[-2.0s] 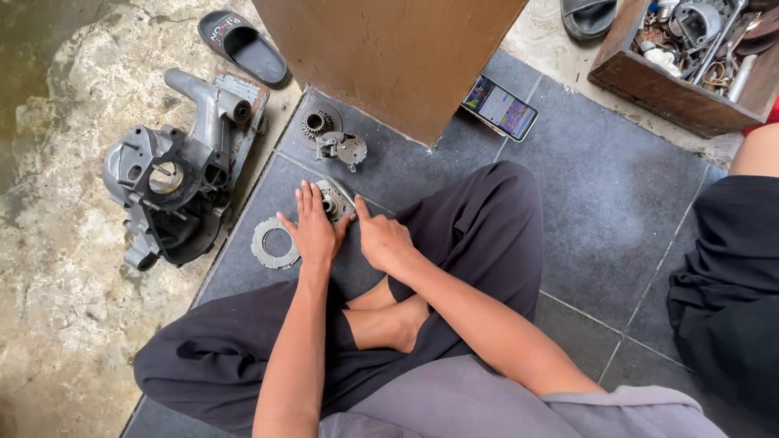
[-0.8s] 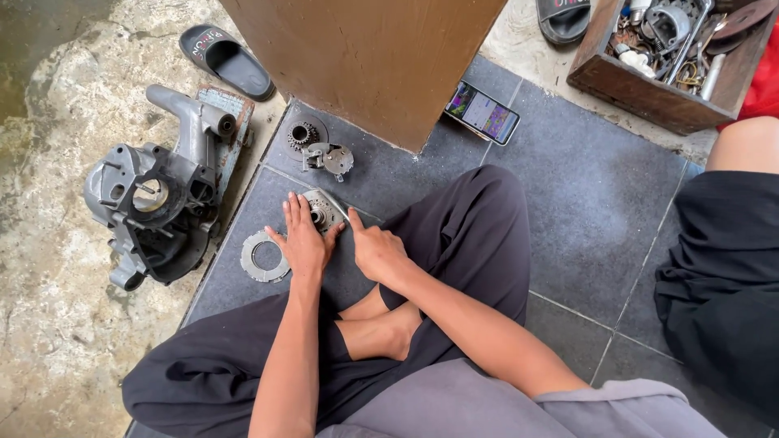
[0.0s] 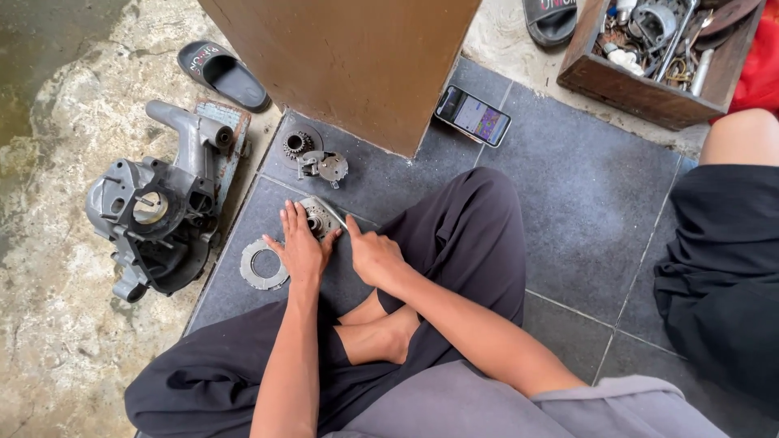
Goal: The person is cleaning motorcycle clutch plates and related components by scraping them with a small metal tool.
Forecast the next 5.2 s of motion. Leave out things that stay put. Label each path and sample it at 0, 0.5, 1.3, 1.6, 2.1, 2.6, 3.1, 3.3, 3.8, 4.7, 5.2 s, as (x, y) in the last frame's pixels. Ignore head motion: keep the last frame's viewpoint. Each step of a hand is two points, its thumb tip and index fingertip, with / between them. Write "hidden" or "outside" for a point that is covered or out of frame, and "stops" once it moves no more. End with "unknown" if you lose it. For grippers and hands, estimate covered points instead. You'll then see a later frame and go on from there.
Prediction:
right hand: (365, 248)/(353, 218) (359, 242)/(349, 214) (362, 244)/(354, 222) (363, 247)/(357, 225) (361, 243)/(356, 222) (372, 255)/(364, 232) (372, 258)/(366, 234) (363, 244)/(357, 221) (373, 258)/(366, 235) stops

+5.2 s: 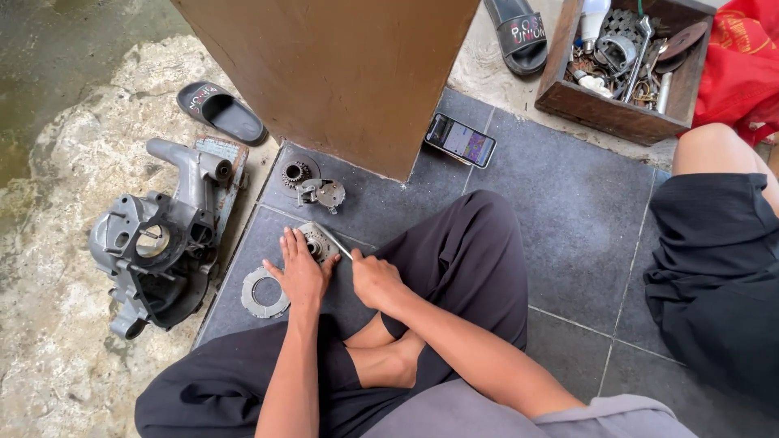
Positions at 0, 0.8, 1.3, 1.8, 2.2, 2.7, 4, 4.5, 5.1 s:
thin metal file: (335, 240) (325, 236) (329, 241) (334, 253) (333, 250) (331, 249) (325, 251) (315, 238) (317, 245)
right hand: (367, 274)/(360, 252) (360, 264)/(354, 246) (364, 270)/(358, 250) (370, 280)/(362, 259) (366, 277)/(359, 256) (364, 275)/(359, 255) (356, 280)/(352, 260) (348, 274)/(335, 250) (352, 285)/(338, 257)

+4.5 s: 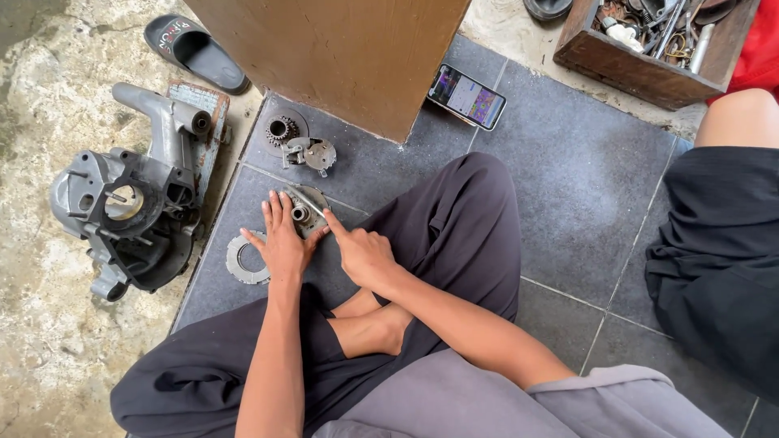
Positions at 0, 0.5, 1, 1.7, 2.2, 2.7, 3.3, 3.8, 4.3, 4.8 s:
thin metal file: (309, 202) (312, 208) (311, 214) (317, 209) (319, 205) (314, 209) (322, 220) (323, 218) (318, 215) (317, 208)
right hand: (346, 242)/(332, 215) (350, 253)/(336, 222) (353, 259)/(334, 224) (359, 253)/(342, 218) (357, 249)/(342, 214) (353, 251)/(337, 217) (359, 259)/(347, 229) (354, 255)/(345, 226) (349, 250)/(343, 222) (348, 245)/(343, 218)

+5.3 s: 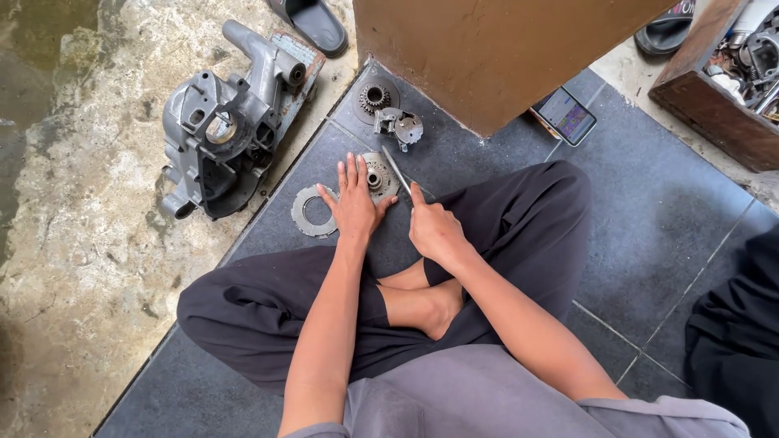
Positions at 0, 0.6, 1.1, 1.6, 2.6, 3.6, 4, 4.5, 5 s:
thin metal file: (397, 170) (406, 190) (403, 191) (404, 188) (398, 182) (393, 164) (398, 170) (399, 178) (395, 180)
left hand: (395, 201)/(360, 159) (395, 203)/(358, 162) (396, 202)/(358, 163) (396, 204)/(359, 161) (392, 206)/(361, 160) (392, 196)/(356, 168) (391, 203)/(359, 170) (375, 188)/(369, 169) (374, 187)/(367, 169)
right hand: (417, 210)/(417, 187) (428, 229)/(426, 206) (427, 230)/(424, 205) (424, 220)/(419, 194) (420, 225)/(409, 199) (413, 206)/(401, 182) (420, 211)/(411, 187) (421, 223)/(411, 195) (419, 228)/(410, 197)

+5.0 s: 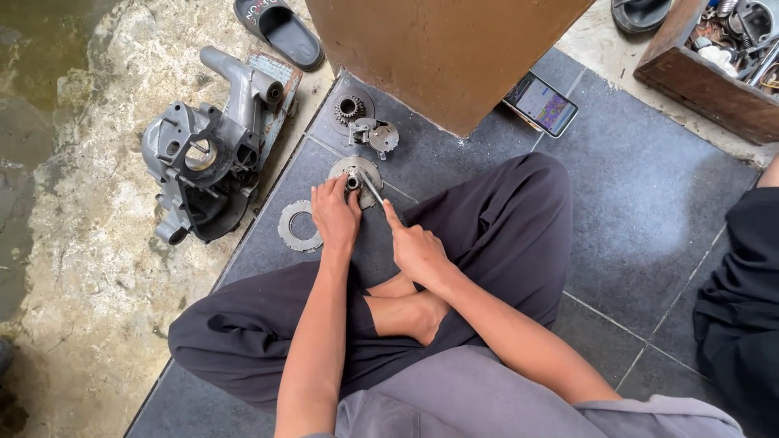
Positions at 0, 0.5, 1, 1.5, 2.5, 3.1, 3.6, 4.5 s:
thin metal file: (372, 189) (378, 187) (381, 190) (381, 186) (374, 183) (376, 186) (377, 190) (380, 174)
left hand: (358, 195)/(349, 178) (360, 193)/(351, 176) (358, 192)/(348, 178) (367, 192)/(346, 178) (380, 208)/(348, 169) stops
right hand: (400, 234)/(391, 204) (406, 238)/(394, 205) (405, 234)/(398, 206) (405, 228)/(397, 203) (400, 231)/(390, 195) (403, 234)/(394, 200) (406, 236)/(396, 204) (410, 224)/(399, 190)

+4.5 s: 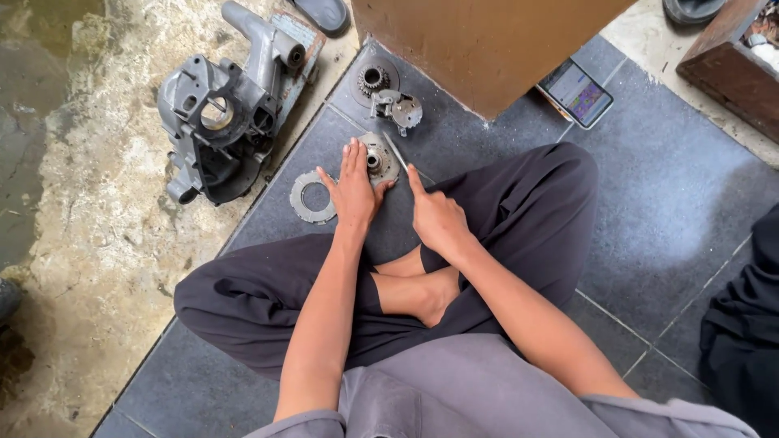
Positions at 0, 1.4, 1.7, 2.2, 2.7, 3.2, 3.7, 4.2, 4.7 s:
thin metal file: (397, 152) (388, 142) (394, 154) (386, 149) (385, 142) (392, 145) (399, 156) (400, 151) (401, 157)
left hand: (394, 186)/(362, 146) (392, 184)/(359, 144) (391, 186)/(360, 146) (391, 184)/(359, 145) (390, 184)/(359, 144) (389, 184)/(358, 147) (388, 182)/(358, 146) (367, 171)/(366, 154) (369, 171)/(363, 154)
right hand: (423, 207)/(414, 170) (416, 193)/(404, 155) (422, 209)/(411, 171) (414, 205)/(403, 167) (410, 196)/(402, 156) (415, 205)/(409, 165) (422, 211)/(414, 173) (421, 207)/(415, 168) (425, 217)/(418, 178)

